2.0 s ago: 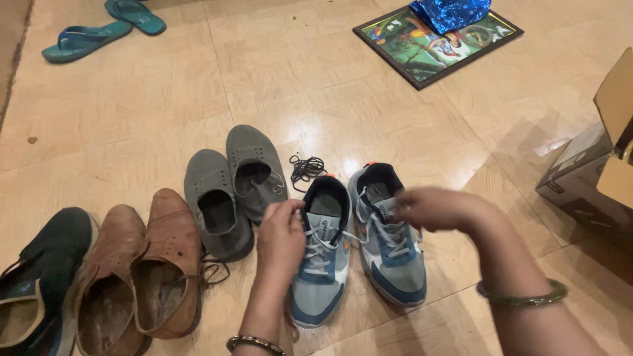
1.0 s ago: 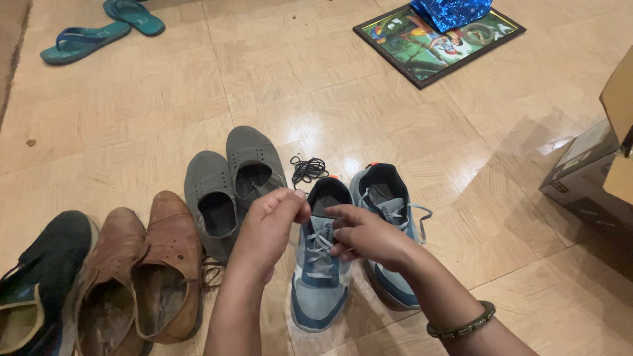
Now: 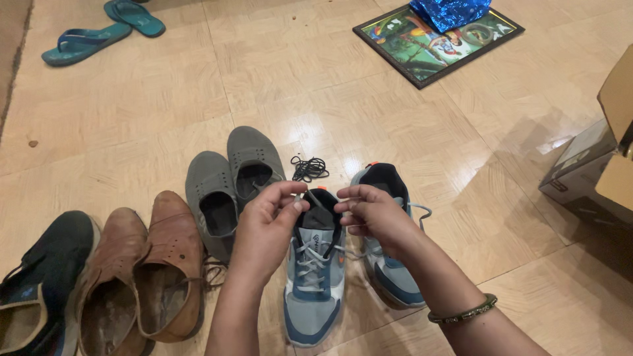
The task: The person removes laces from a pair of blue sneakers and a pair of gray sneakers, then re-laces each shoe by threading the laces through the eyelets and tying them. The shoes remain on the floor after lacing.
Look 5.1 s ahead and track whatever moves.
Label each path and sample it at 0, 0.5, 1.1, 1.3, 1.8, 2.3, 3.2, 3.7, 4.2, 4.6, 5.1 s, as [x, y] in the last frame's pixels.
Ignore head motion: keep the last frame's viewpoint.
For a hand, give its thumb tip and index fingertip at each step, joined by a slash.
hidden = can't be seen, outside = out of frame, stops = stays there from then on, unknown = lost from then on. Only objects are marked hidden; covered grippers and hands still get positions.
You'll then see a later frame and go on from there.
blue and gray laced sneaker: [315, 267] [314, 270] [313, 267] [315, 268] [321, 270] [333, 263] [329, 267] stops
left hand: [299, 204]/[304, 189] [307, 203]/[312, 185] [285, 207]/[288, 189] [299, 231]/[306, 215] [287, 250]/[302, 234] [297, 255]/[316, 226] [346, 232]/[347, 237] [326, 225]/[337, 223] [322, 213]/[335, 198] [302, 207]/[315, 201] [291, 225]/[293, 222]
right hand: [350, 205]/[340, 197] [334, 192]/[323, 195] [306, 261]/[304, 239] [302, 256]/[308, 239] [318, 243]/[320, 250] [322, 244]/[331, 252] [322, 256]/[324, 234] [325, 277]/[315, 234] [324, 274]/[320, 240] [325, 274]/[324, 242] [353, 212]/[346, 206]

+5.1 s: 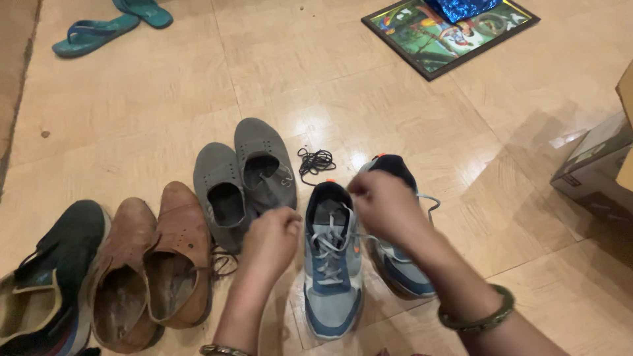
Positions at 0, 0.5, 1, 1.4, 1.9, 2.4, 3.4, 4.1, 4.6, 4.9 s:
left hand: [297, 217]/[300, 214] [311, 230]/[311, 223] [318, 241]/[325, 237] [320, 234]/[320, 236] [331, 231]/[322, 230] [328, 232]/[323, 232] [327, 231]/[331, 226] [284, 200]/[285, 198] [244, 155]/[250, 150] [306, 178]/[307, 171]
right hand: [359, 205]/[352, 198] [333, 227]/[343, 231] [382, 155]/[364, 152] [345, 196]/[334, 189] [340, 221]/[336, 217] [345, 229]/[348, 224] [345, 231]/[346, 228] [345, 242]/[345, 214] [312, 200]/[295, 184] [321, 187]/[320, 166]

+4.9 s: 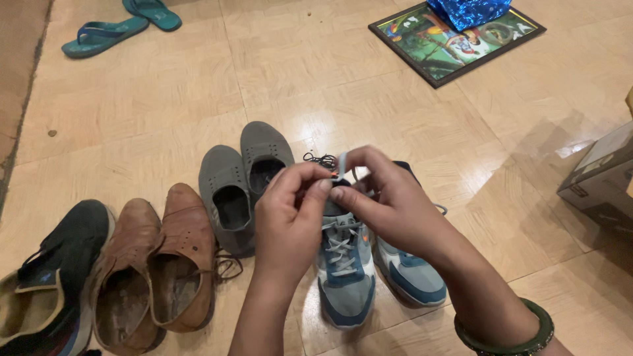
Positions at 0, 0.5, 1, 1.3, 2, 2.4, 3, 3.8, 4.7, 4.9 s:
left hand: [323, 181]/[324, 174] [324, 199]/[327, 203] [325, 222]/[306, 215] [336, 236]/[312, 218] [329, 232]/[317, 222] [329, 233]/[319, 221] [331, 234]/[322, 223] [323, 232]/[322, 226] stops
right hand: [337, 190]/[336, 170] [335, 210]/[325, 194] [344, 222]/[346, 217] [344, 228]/[337, 219] [336, 227]/[335, 222] [338, 226]/[335, 222] [341, 225]/[338, 223] [339, 226]/[336, 220] [333, 230]/[335, 229] [334, 230]/[336, 232]

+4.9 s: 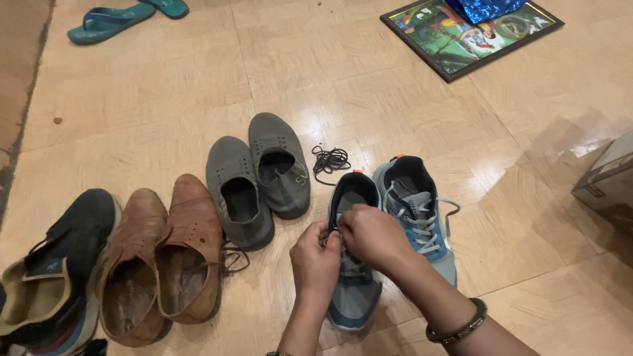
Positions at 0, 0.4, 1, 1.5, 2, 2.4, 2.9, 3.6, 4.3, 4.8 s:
blue and gray laced sneaker: [355, 252] [355, 252] [344, 250] [325, 245] [339, 244] [362, 242] [359, 245] [353, 253] [343, 256] [344, 257]
left hand: [336, 233]/[331, 224] [337, 233]/[332, 223] [303, 206]/[303, 207] [219, 149]/[235, 162] [211, 163]/[191, 166] [271, 169]/[264, 168] [342, 163]/[357, 146] [360, 239]/[358, 237] [312, 242]/[314, 247] [324, 237]/[336, 233]
right hand: [344, 228]/[345, 230] [343, 226]/[344, 227] [373, 198]/[372, 192] [353, 227]/[358, 222] [385, 206]/[400, 211] [386, 208]/[376, 201] [371, 199]/[352, 183] [364, 212]/[350, 204] [368, 209]/[365, 209] [353, 242]/[344, 227]

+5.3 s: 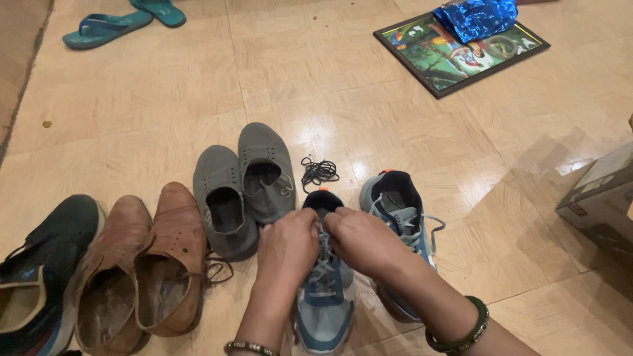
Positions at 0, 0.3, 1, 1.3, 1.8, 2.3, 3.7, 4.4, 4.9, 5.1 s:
blue and gray laced sneaker: [324, 272] [327, 273] [333, 281] [319, 292] [318, 294] [317, 296] [322, 298] [319, 295] [320, 291] [324, 279]
left hand: [312, 222]/[312, 223] [320, 224]/[316, 225] [300, 263]/[291, 282] [287, 271]/[283, 281] [304, 250]/[309, 255] [323, 259]/[330, 254] [332, 270]/[322, 271] [299, 272]/[297, 269] [291, 261]/[291, 269] [291, 249]/[300, 251]
right hand: [331, 239]/[334, 232] [332, 238]/[337, 237] [359, 247]/[366, 246] [342, 267]/[350, 272] [344, 251]/[338, 253] [336, 264]/[334, 262] [333, 265]/[334, 268] [345, 259]/[341, 250] [350, 256]/[346, 250] [351, 243]/[345, 237]

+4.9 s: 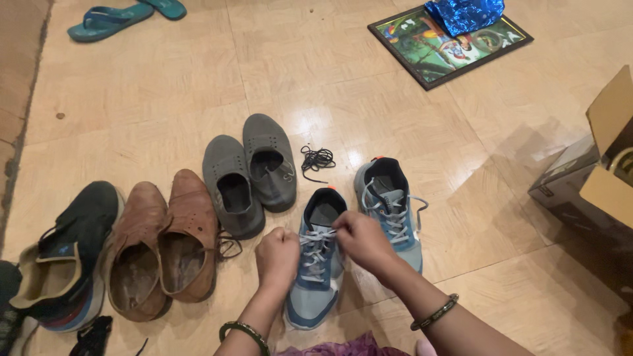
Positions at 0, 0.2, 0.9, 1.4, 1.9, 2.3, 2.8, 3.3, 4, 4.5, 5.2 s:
blue and gray laced sneaker: [316, 259] [319, 251] [311, 235] stops
blue and gray laced sneaker: [389, 221] [389, 221] [402, 215] [398, 215] [381, 223] [379, 216] [376, 220] [373, 225] stops
left hand: [291, 237]/[291, 245] [291, 228]/[298, 231] [382, 214]/[376, 193] [377, 204]/[371, 210] [363, 197]/[362, 207] [404, 198]/[404, 192] [364, 203]/[362, 192] [373, 199]/[373, 207] [362, 171]/[370, 161] [368, 177]/[365, 174] [349, 213]/[353, 204]
right hand: [341, 231]/[338, 227] [342, 221]/[337, 216] [414, 199]/[404, 181] [410, 196]/[413, 194] [401, 191]/[399, 196] [381, 181]/[375, 202] [390, 183]/[392, 199] [427, 205]/[429, 211] [376, 200]/[378, 203] [378, 195]/[376, 193] [383, 213]/[388, 208]

